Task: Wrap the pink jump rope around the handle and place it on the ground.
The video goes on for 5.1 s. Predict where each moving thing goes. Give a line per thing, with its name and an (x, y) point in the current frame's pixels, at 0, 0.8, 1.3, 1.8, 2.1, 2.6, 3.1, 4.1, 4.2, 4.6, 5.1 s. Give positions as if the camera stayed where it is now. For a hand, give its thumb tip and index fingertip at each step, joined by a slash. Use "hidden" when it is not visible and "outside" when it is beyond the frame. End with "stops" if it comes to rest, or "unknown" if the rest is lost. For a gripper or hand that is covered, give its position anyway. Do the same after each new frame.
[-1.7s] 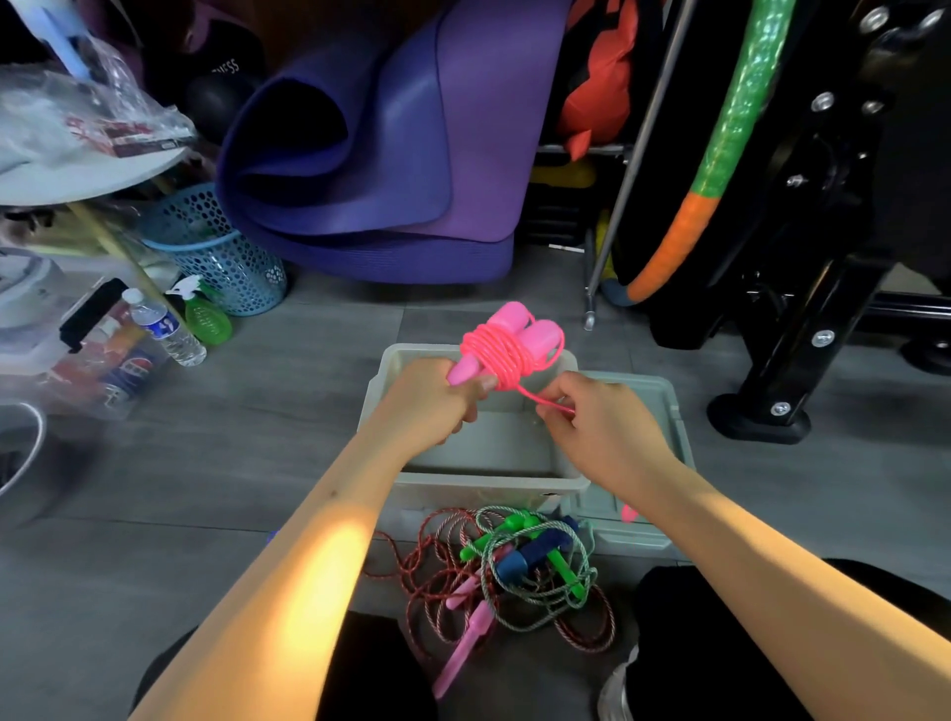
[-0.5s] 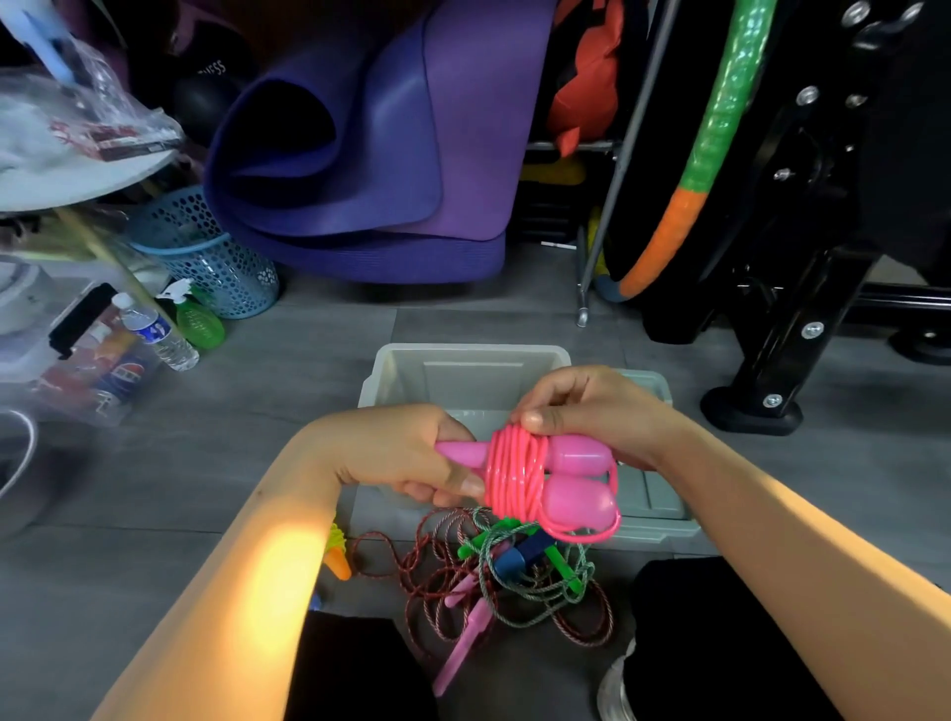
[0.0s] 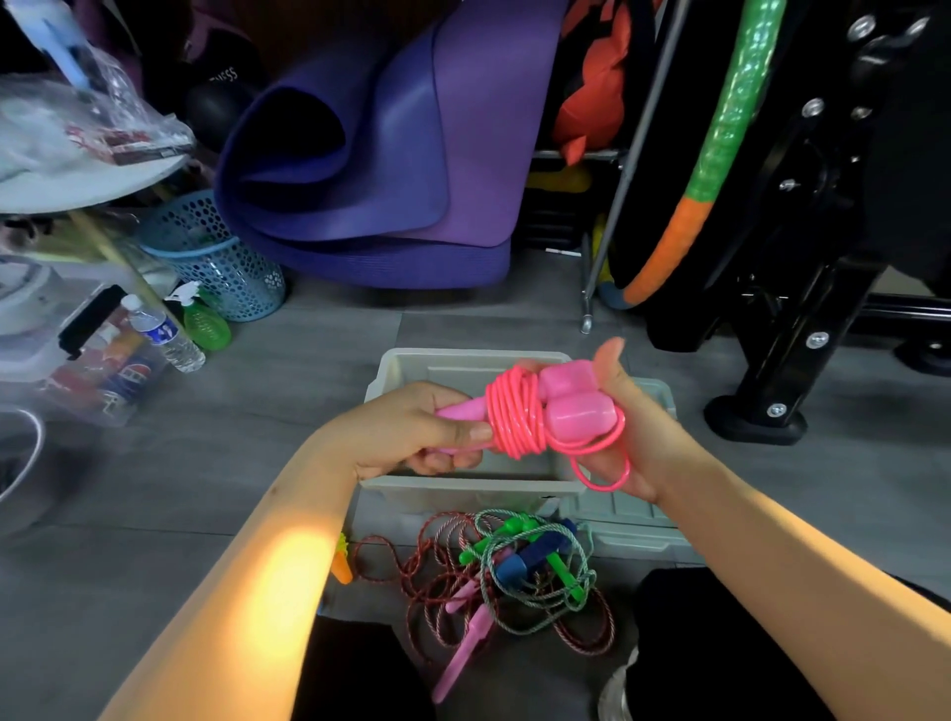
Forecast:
pink jump rope: (532, 412) (527, 375) (525, 373) (513, 387) (510, 387) (506, 385) (522, 373) (518, 378) (520, 381) (524, 394) (513, 401)
left hand: (498, 446)/(492, 454) (505, 401)/(500, 422) (515, 360)/(527, 391) (520, 379)/(517, 376) (519, 372)/(510, 381) (497, 361)/(514, 367) (510, 365)/(528, 354) (493, 367)/(498, 356) (493, 373)/(498, 371) (497, 379)/(508, 383) (490, 376)/(493, 381)
right hand: (599, 351)/(509, 380) (526, 393)/(521, 408) (541, 372)/(533, 388) (529, 390)/(528, 389) (530, 378)/(530, 380) (528, 386)/(521, 350) (531, 377)/(528, 351) (523, 387)/(518, 365) (522, 391)/(518, 371) (519, 391)/(520, 373) (516, 393)/(500, 364)

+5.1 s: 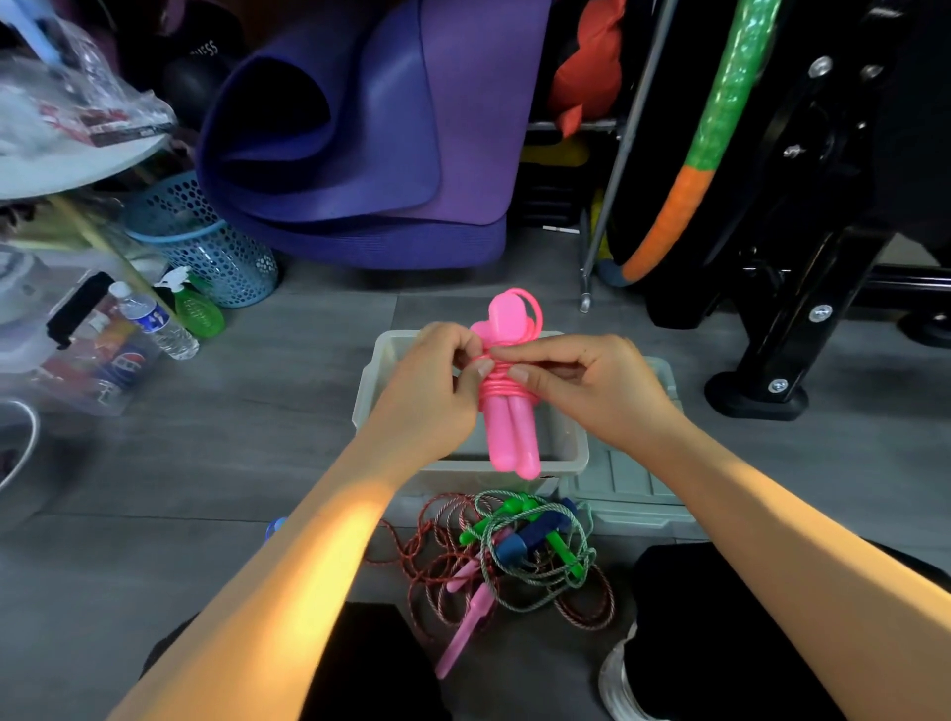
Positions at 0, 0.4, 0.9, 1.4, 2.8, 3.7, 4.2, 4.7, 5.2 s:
pink jump rope: (507, 381) (518, 379) (525, 361) (512, 377) (498, 392) (495, 389) (433, 375) (365, 398) (378, 377)
left hand: (483, 356)/(485, 361) (499, 368)/(492, 356) (508, 354)/(508, 353) (503, 379)/(492, 370) (476, 355)/(480, 361) (474, 339)/(480, 342) (411, 345)/(421, 329) (371, 367)/(361, 327) (382, 375)/(358, 308)
right hand: (509, 373)/(492, 343) (512, 357)/(505, 328) (528, 350)/(518, 334) (517, 370)/(515, 357) (502, 387)/(508, 377) (500, 386)/(508, 377) (450, 359)/(460, 354) (378, 381)/(365, 350) (435, 332)/(420, 348)

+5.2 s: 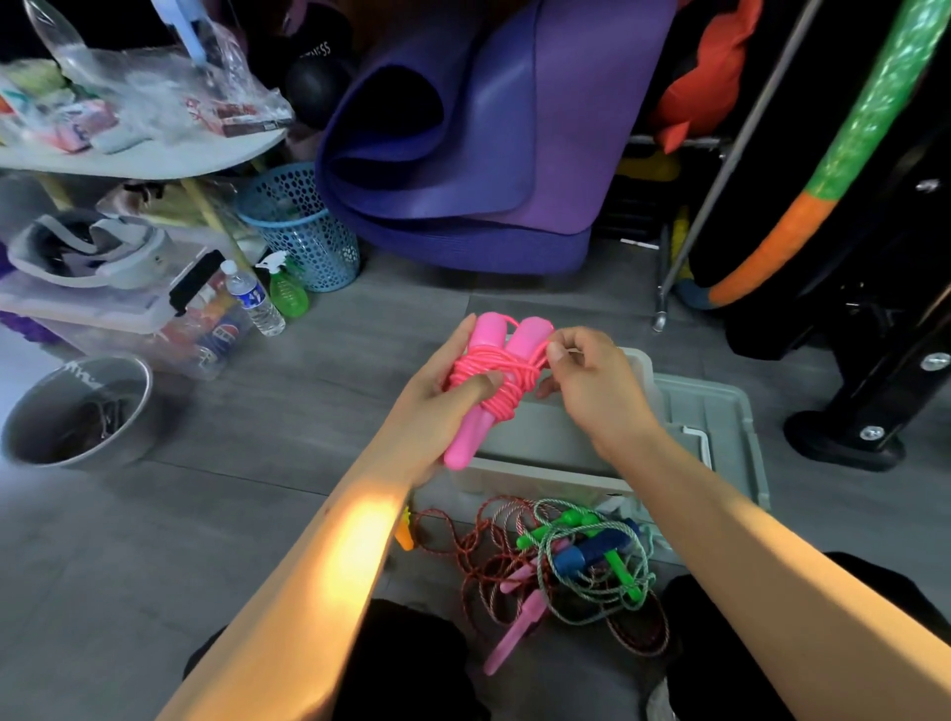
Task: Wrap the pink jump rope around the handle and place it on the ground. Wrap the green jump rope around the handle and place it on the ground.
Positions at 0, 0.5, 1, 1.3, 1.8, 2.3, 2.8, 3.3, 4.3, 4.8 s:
pink jump rope: (493, 381) (454, 381) (365, 405) (357, 471) (361, 511) (369, 508) stops
green jump rope: (587, 553) (587, 553) (587, 553) (587, 553) (587, 553) (587, 553) (575, 523) (587, 527) (571, 510) (574, 509)
left hand: (500, 380)/(480, 313) (466, 368)/(443, 317) (357, 390)/(372, 392) (358, 465)/(364, 466) (370, 512)/(352, 521) (414, 527)/(412, 515) (535, 540)/(536, 547) (554, 540)/(555, 545) (533, 513)/(528, 510) (539, 513)/(552, 498)
right hand: (551, 344)/(539, 359) (501, 343)/(490, 353) (384, 396)/(393, 373) (378, 474)/(374, 449) (381, 518)/(379, 496) (434, 522)/(430, 511) (556, 550)/(557, 542) (599, 551)/(606, 535) (578, 508)/(580, 507) (576, 504)/(577, 497)

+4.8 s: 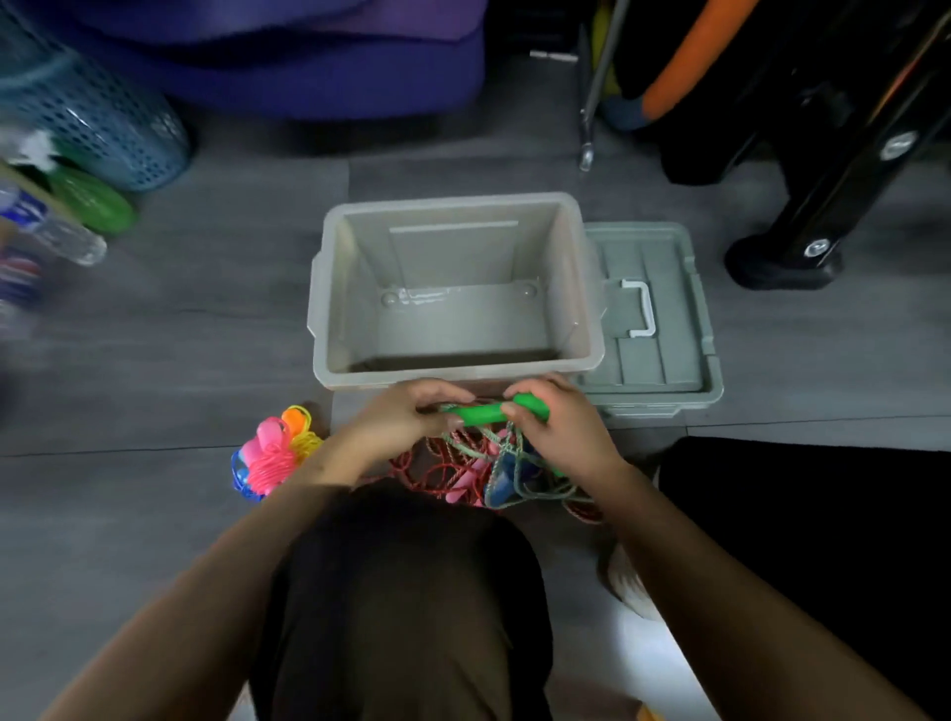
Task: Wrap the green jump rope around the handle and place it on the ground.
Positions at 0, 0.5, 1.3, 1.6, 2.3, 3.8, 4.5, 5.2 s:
green jump rope: (498, 416) (669, 267) (447, 124) (410, 94) (498, 141) (449, 97) (349, 80) (409, 98)
left hand: (461, 425)/(475, 403) (553, 318)/(556, 285) (492, 204)/(497, 190) (466, 221)/(468, 208) (519, 230)/(518, 240) (497, 186)/(506, 166) (443, 155)/(447, 136) (465, 167)/(474, 158)
right hand: (505, 404)/(506, 394) (543, 251)/(571, 181) (558, 235)/(588, 247) (545, 261)/(566, 282) (547, 189)/(572, 218) (551, 166)/(566, 169) (638, 77)/(641, 104) (631, 82)/(632, 122)

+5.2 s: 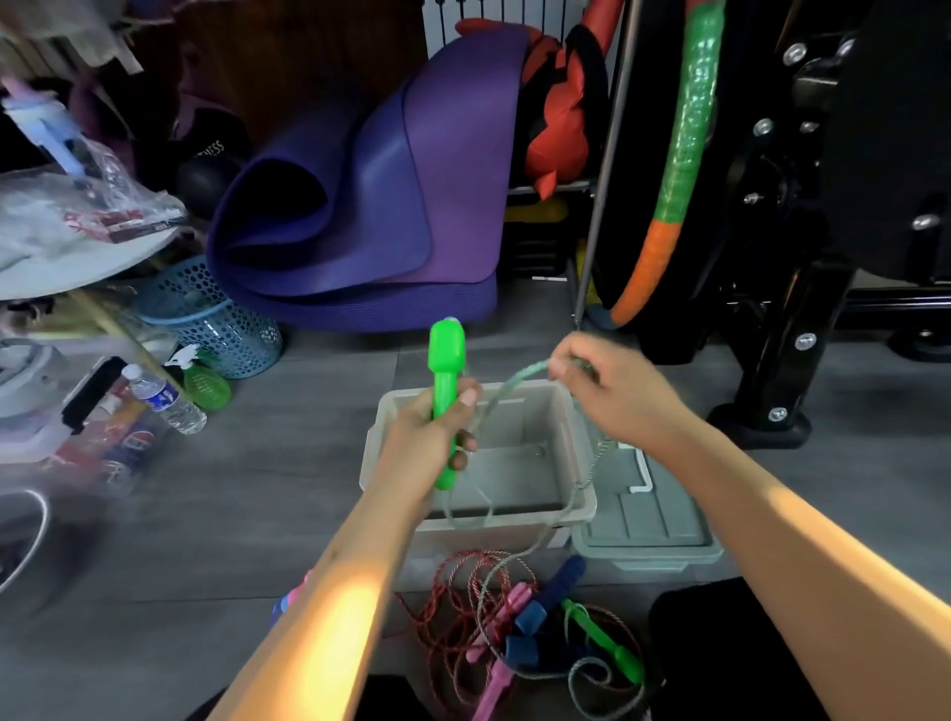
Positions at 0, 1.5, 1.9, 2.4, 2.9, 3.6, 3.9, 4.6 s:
green jump rope: (446, 398) (489, 410) (445, 390) (465, 400) (412, 390) (420, 388) (481, 403) (479, 404)
left hand: (473, 391)/(478, 385) (511, 416)/(517, 416) (472, 389)/(472, 399) (490, 400)/(501, 387) (436, 381)/(444, 387) (445, 379)/(452, 377) (504, 403)/(510, 407) (503, 405)/(510, 409)
right hand: (550, 358)/(554, 373) (525, 378)/(534, 399) (535, 397)/(549, 406) (521, 392)/(532, 394) (567, 374)/(586, 390) (572, 348)/(580, 380) (515, 380)/(523, 400) (510, 382)/(526, 390)

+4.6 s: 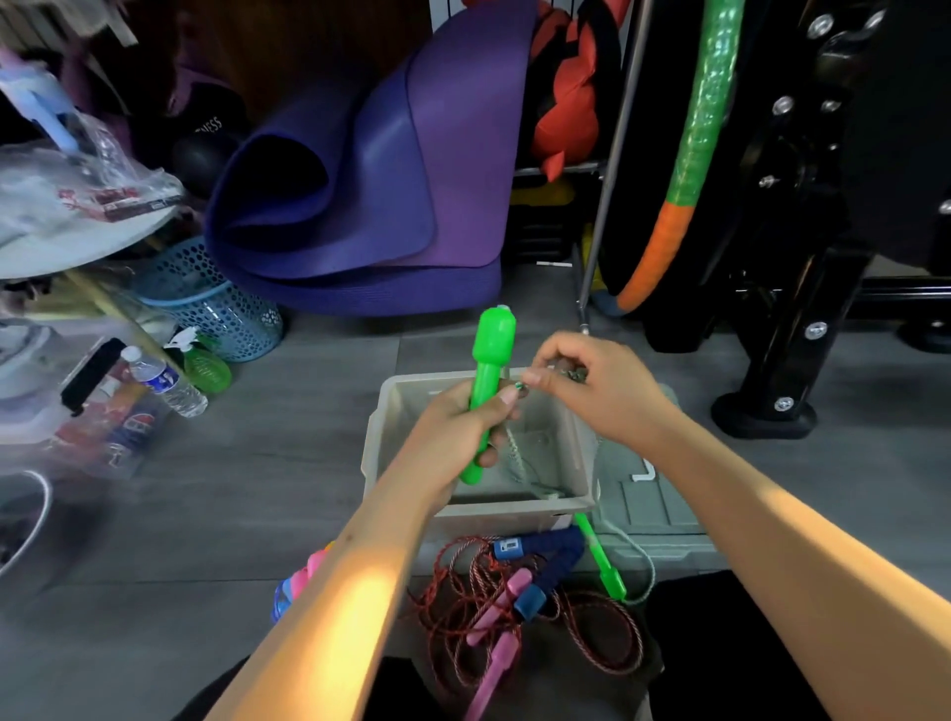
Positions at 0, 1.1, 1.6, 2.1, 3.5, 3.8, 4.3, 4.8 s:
green jump rope: (486, 391) (452, 378) (434, 373) (489, 389) (488, 389) (497, 390) (528, 432) (521, 431)
left hand: (511, 392)/(517, 396) (480, 374)/(485, 358) (456, 365)/(467, 379) (514, 388)/(516, 399) (513, 387)/(515, 398) (443, 358)/(447, 371) (540, 424)/(551, 415) (537, 436)/(549, 426)
right hand: (518, 369)/(535, 377) (538, 359)/(557, 366) (585, 344)/(600, 362) (524, 366)/(545, 386) (525, 371)/(542, 380) (558, 379)/(566, 392) (539, 348)/(549, 365) (551, 343)/(541, 314)

